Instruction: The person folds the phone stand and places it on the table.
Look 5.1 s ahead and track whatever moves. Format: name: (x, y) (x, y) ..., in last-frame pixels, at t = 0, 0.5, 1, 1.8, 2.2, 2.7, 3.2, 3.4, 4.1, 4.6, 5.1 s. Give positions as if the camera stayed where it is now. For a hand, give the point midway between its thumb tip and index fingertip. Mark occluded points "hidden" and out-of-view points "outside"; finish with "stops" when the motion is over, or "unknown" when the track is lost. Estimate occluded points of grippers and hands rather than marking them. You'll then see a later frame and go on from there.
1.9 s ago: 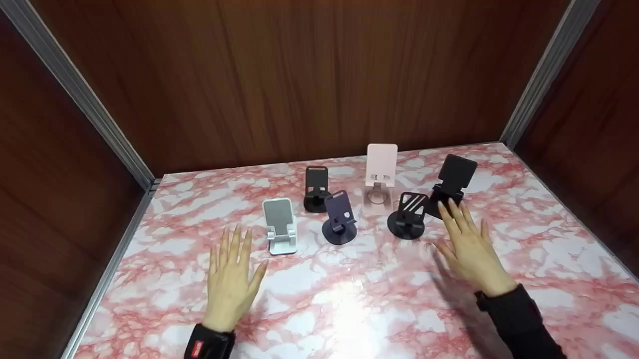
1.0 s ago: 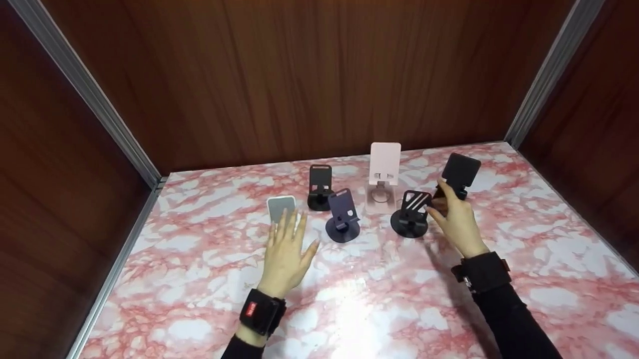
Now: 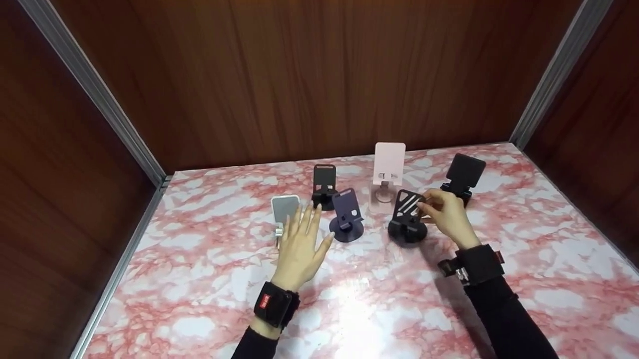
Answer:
black slotted phone stand with round base: (407, 216) (394, 220) (371, 226) (359, 234) (358, 233) (358, 233) (358, 234) (359, 234) (359, 238) (360, 235) (352, 228)
left hand: (331, 217) (344, 222) (346, 226) (345, 237) (344, 234) (344, 233) (344, 232) (345, 231) (344, 232) (346, 231) (339, 226)
right hand: (422, 201) (411, 205) (392, 210) (381, 218) (382, 221) (381, 222) (379, 225) (378, 226) (377, 233) (378, 228) (377, 212)

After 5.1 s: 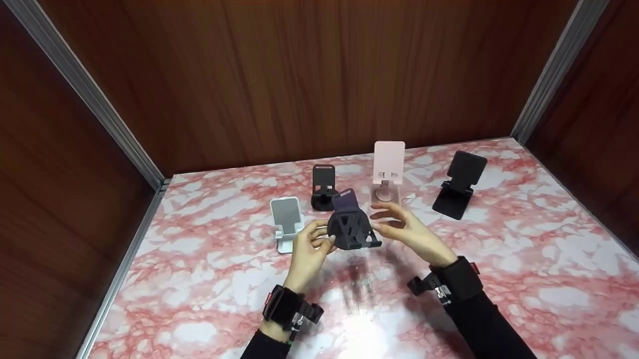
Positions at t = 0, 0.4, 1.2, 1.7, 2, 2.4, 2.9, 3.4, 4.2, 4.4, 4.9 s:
right hand: (377, 212) (373, 216) (367, 220) (367, 221) (366, 221) (367, 223) (366, 224) stops

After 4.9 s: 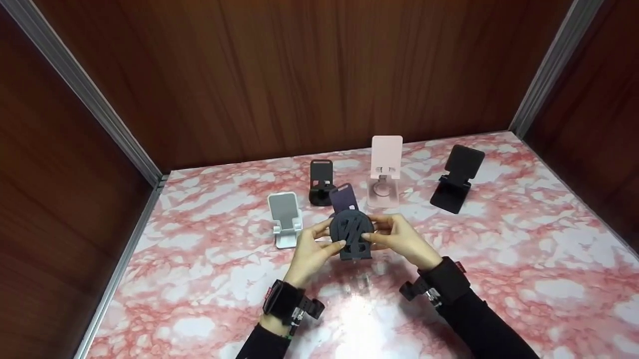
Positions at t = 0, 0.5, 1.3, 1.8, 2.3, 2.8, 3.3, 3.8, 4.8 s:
black slotted phone stand with round base: (352, 233) (352, 236) (361, 237) (380, 231) (403, 224) (411, 223) stops
left hand: (344, 227) (345, 228) (342, 220) (325, 222) (314, 225) unknown
right hand: (366, 223) (368, 225) (376, 224) (395, 220) (419, 213) (428, 212) stops

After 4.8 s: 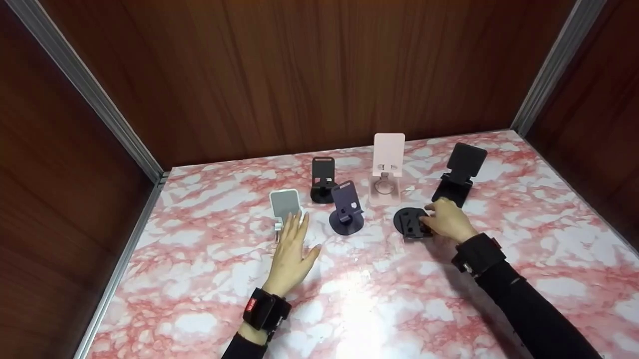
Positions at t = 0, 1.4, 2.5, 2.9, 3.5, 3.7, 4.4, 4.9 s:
purple phone stand with round base: (346, 208) (346, 208) (346, 202) (346, 203) (351, 211) (356, 217) (357, 220) (360, 221)
left hand: (319, 226) (338, 201) (344, 197) (342, 196) (348, 204) (353, 208) stops
right hand: (427, 210) (398, 209) (389, 211) (385, 210) (377, 209) (374, 218) (374, 225) (373, 227)

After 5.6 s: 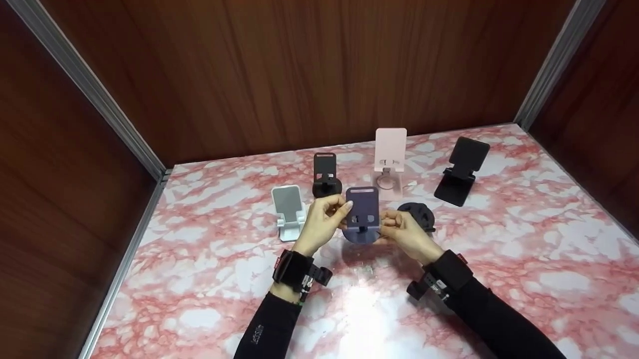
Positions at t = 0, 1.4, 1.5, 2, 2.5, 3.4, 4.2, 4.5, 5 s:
left hand: (354, 206) (359, 209) (360, 209) stops
right hand: (379, 223) (384, 213) (385, 212) (389, 208) (390, 206) (387, 208) (382, 206) stops

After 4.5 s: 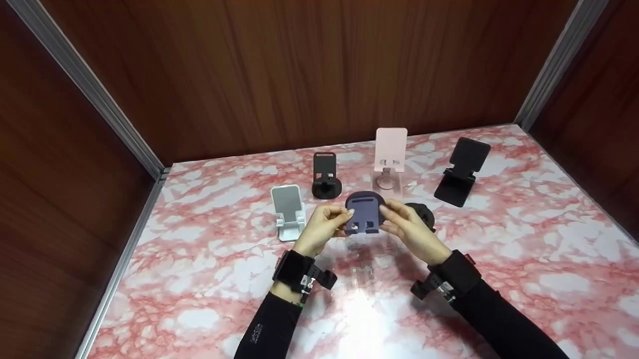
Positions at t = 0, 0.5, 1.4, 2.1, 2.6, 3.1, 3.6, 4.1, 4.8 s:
right hand: (382, 203) (379, 207) (381, 209) (383, 206) (382, 208) (379, 211) (378, 213) stops

